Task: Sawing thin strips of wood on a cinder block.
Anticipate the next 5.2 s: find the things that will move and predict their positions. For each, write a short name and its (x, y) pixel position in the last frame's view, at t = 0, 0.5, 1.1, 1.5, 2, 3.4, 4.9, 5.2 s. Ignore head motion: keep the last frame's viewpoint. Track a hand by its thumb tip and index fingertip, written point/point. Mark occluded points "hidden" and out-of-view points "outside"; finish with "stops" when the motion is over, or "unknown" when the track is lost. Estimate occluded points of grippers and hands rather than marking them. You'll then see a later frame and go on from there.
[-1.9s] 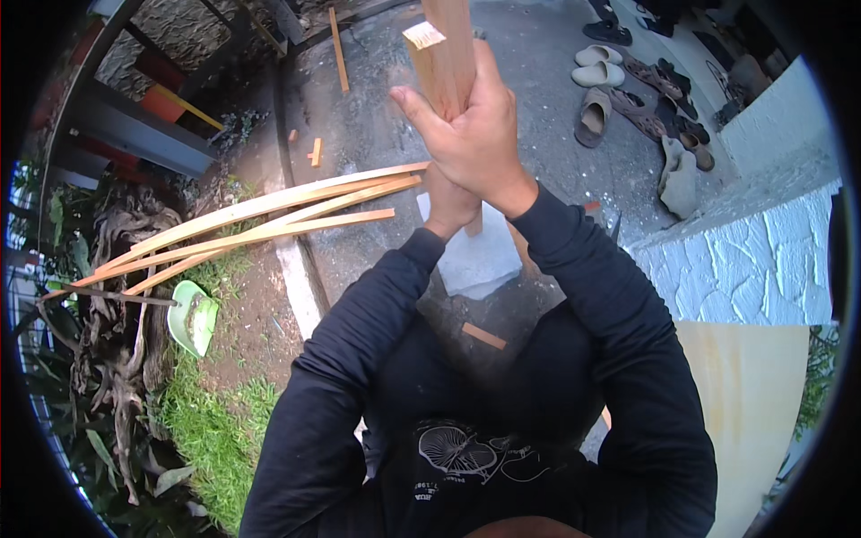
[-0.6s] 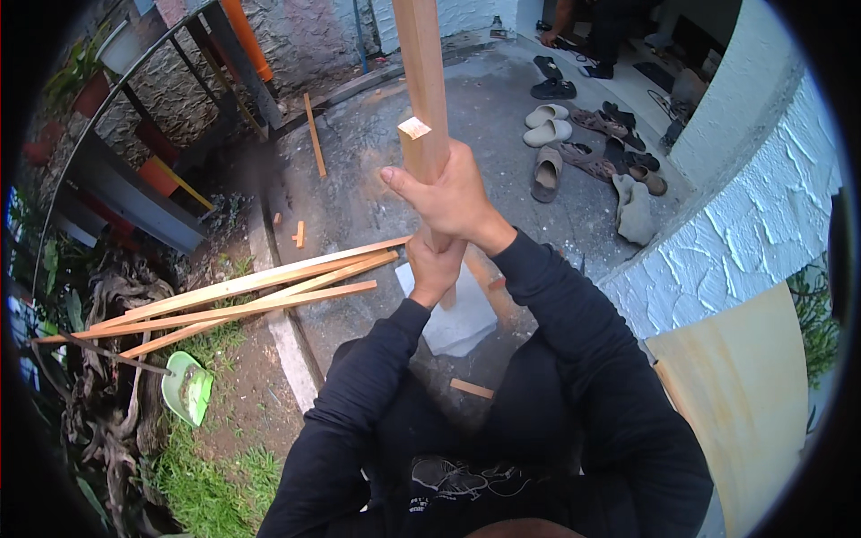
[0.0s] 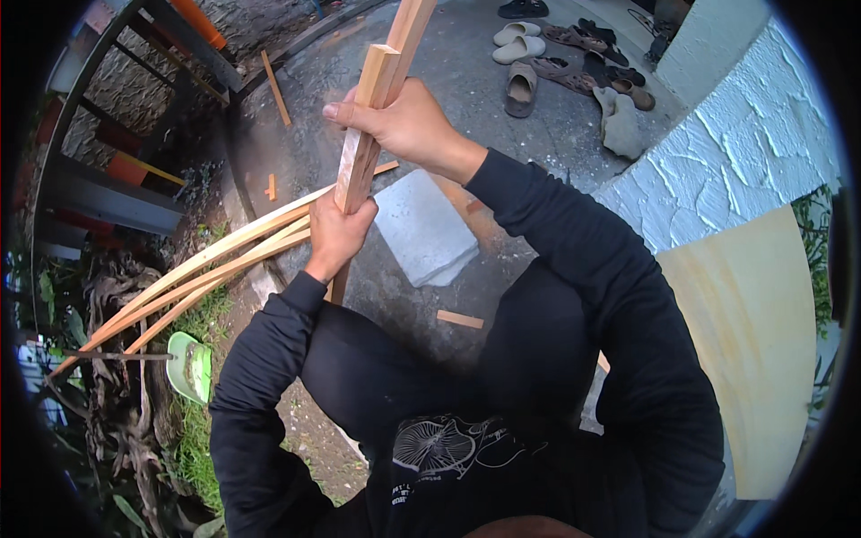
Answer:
long wooden strip: (398, 61) (453, 148) (454, 198) (440, 197) (458, 178) (436, 187) (444, 195) (450, 191)
shorter pale wooden strip: (350, 188) (358, 235) (374, 255) (378, 244) (389, 224) (369, 234) (372, 236) (380, 234)
hand saw with orange handle: (547, 188) (547, 188) (547, 188) (547, 188) (556, 236) (533, 202) (471, 198) (465, 193)
left hand: (364, 201)/(356, 204) (364, 253)/(355, 245) (372, 271)/(362, 263) (374, 260)/(362, 253) (386, 238)/(374, 235) (364, 247)/(356, 245) (366, 248)/(359, 243) (375, 246)/(368, 243)
right hand: (328, 117)/(345, 117) (393, 217)/(401, 221) (504, 254)/(511, 251) (560, 333)/(572, 320) (556, 343)/(572, 327) (572, 322)/(574, 320) (495, 262)/(501, 273) (479, 237)/(484, 245)

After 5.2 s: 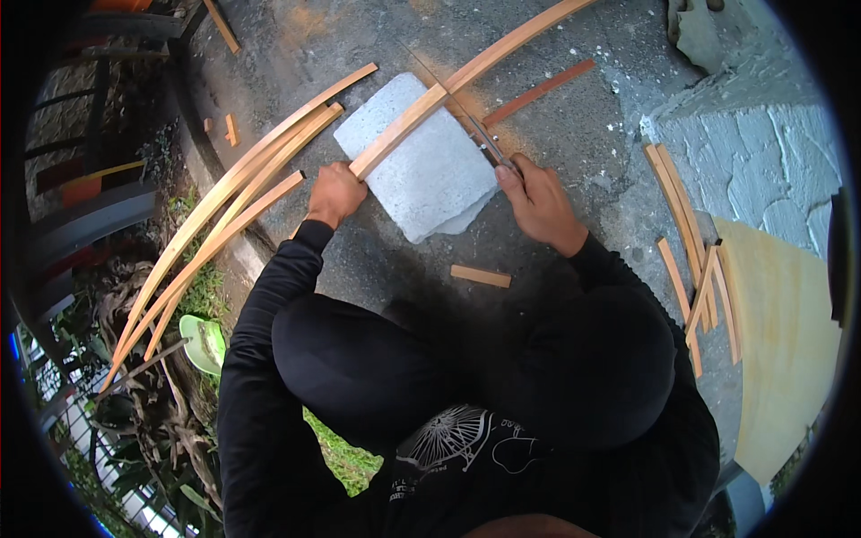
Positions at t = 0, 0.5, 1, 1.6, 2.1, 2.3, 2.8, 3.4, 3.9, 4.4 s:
long wooden strip: (456, 82) (443, 87) (435, 97) (435, 97) (445, 88) (448, 92) (449, 81) (443, 97) (441, 91) (459, 99)
shorter pale wooden strip: (361, 165) (339, 177) (328, 39) (379, 40) (387, 78) stops
hand saw with orange handle: (471, 121) (591, 192) (601, 210) (589, 220) (586, 211) (591, 205) (596, 210) (596, 217) (616, 201) (486, 101)
left hand: (359, 179)/(350, 174) (344, 202)/(337, 184) (350, 48)/(331, 41) (387, 40)/(363, 10) (436, 116)/(420, 97) (441, 115)/(425, 104) (439, 102)/(423, 91) (437, 114)/(422, 105) (444, 101)/(424, 96) (452, 108)/(437, 108)
right hand: (499, 173)/(507, 178) (601, 291)/(603, 287) (593, 295)/(609, 283) (577, 308)/(599, 294) (586, 226)/(606, 225) (610, 181)/(629, 183) (618, 269)/(631, 267) (614, 279)/(618, 274) (610, 276)/(608, 270) (553, 174)/(552, 185)

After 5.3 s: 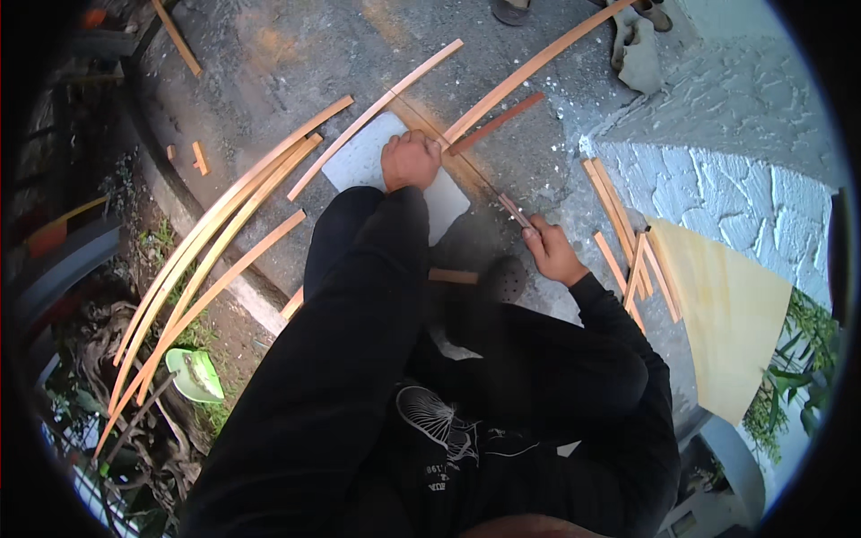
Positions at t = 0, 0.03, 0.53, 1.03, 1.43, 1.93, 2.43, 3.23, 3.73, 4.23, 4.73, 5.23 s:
long wooden strip: (447, 139) (445, 139) (455, 143) (441, 132) (430, 137) (428, 135) (429, 139) (426, 138) (440, 143) (425, 138) (469, 147) (435, 141)
hand saw with orange handle: (478, 172) (475, 172) (487, 180) (480, 192) (484, 196) (493, 197) (489, 198) (470, 171) (468, 160) (466, 170) (481, 186) (468, 171)
left hand: (432, 140)/(422, 144) (431, 140)/(421, 144) (484, 83)/(457, 64) (527, 86)/(510, 76) (522, 85)/(505, 73) (517, 82)/(499, 74) (522, 81)/(502, 71) (514, 82)/(496, 76) (522, 88)/(507, 77) (513, 83)/(496, 73) (465, 72)/(454, 71) (417, 141)/(409, 149)
right hand: (524, 233)/(528, 236) (522, 234)/(526, 237) (521, 236)/(522, 240) (511, 263)/(515, 259) (524, 271)/(531, 270) (541, 269)/(546, 276) (532, 272)/(537, 271) (506, 239)/(514, 241) (490, 223)/(496, 224) (501, 234)/(505, 235) (516, 242)/(520, 251) (512, 233)/(518, 239)

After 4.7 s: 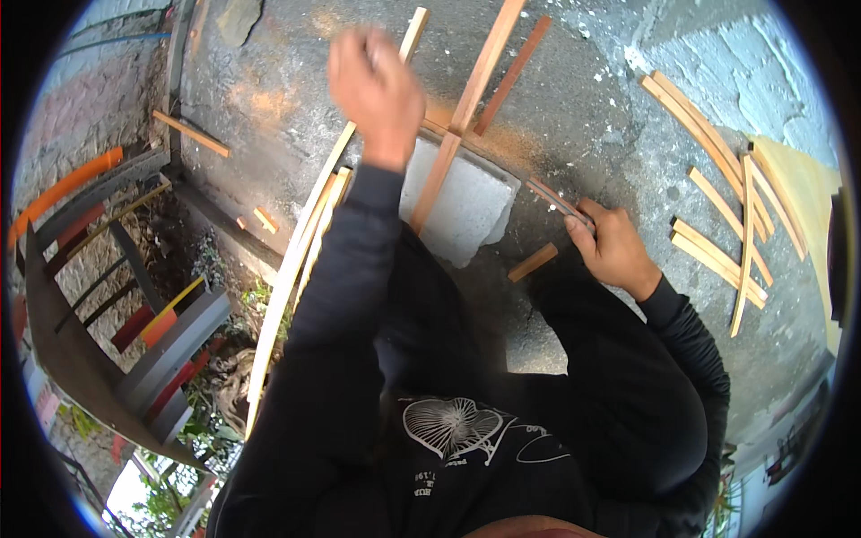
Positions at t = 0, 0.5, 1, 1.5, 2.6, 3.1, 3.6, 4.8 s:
long wooden strip: (457, 128) (436, 130) (445, 123) (452, 128) (448, 127) (450, 125) (448, 128) (444, 134)
hand saw with orange handle: (498, 164) (476, 152) (454, 146) (461, 142) (453, 147) (462, 146) (472, 150) (540, 183)
left hand: (396, 51)/(389, 56) (417, 138)/(416, 149) (422, 140)/(422, 151) (433, 141)/(429, 146) (429, 142)/(425, 146) (427, 149)/(424, 157) (423, 143)/(422, 154) (422, 139)/(419, 153)
right hand: (564, 221)/(578, 226) (555, 212)/(571, 213) (541, 210)/(558, 204) (541, 199)/(558, 196) (535, 210)/(552, 204) (536, 208)/(552, 201) (547, 213)/(562, 208) (626, 251)/(629, 248)

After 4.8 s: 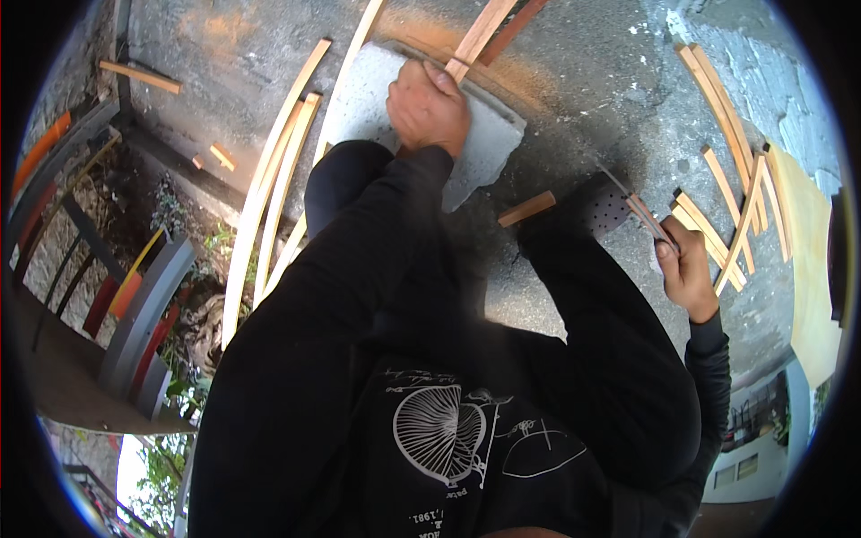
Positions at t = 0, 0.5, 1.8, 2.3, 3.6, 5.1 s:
hand saw with orange handle: (565, 137) (561, 139) (462, 69) (454, 64) (543, 132) (536, 110)
right hand: (646, 234)/(646, 228) (642, 234)/(646, 230) (543, 150)/(556, 141) (532, 140)/(545, 133) (624, 225)/(626, 215) (605, 191)/(608, 188)

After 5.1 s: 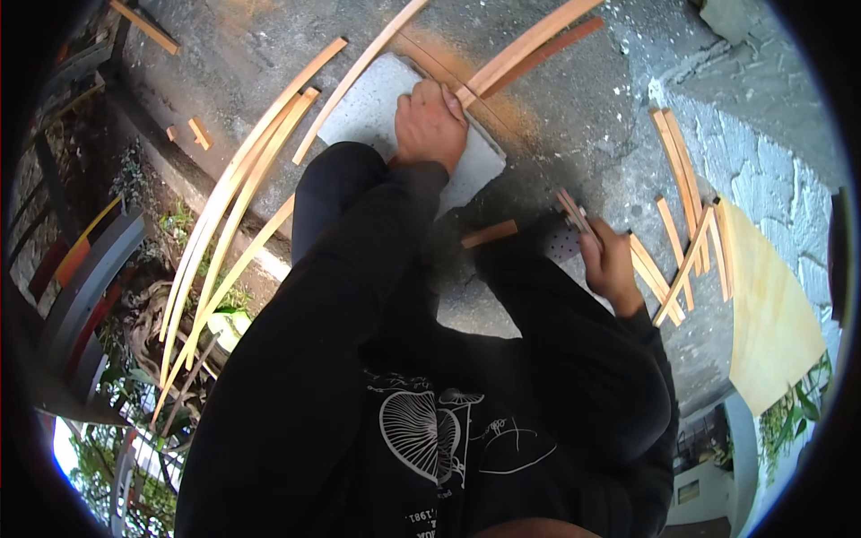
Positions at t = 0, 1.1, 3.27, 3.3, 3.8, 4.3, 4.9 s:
long wooden strip: (472, 90) (472, 96) (456, 91) (457, 89) (456, 90) (443, 79) (451, 84)
hand saw with orange handle: (518, 148) (479, 108) (525, 161) (519, 153) (528, 167) (532, 168) (477, 111)
left hand: (443, 94)/(437, 99) (446, 100)/(441, 103) (428, 95)/(420, 107) (428, 96)/(420, 107) (429, 94)/(419, 107) (420, 86)/(408, 99) (420, 88)/(411, 103)
right hand: (567, 225)/(569, 223) (535, 174)/(543, 181) (575, 236)/(577, 235) (572, 233)/(574, 230) (583, 245)/(585, 246) (578, 249)/(579, 251) (518, 179)/(523, 179)

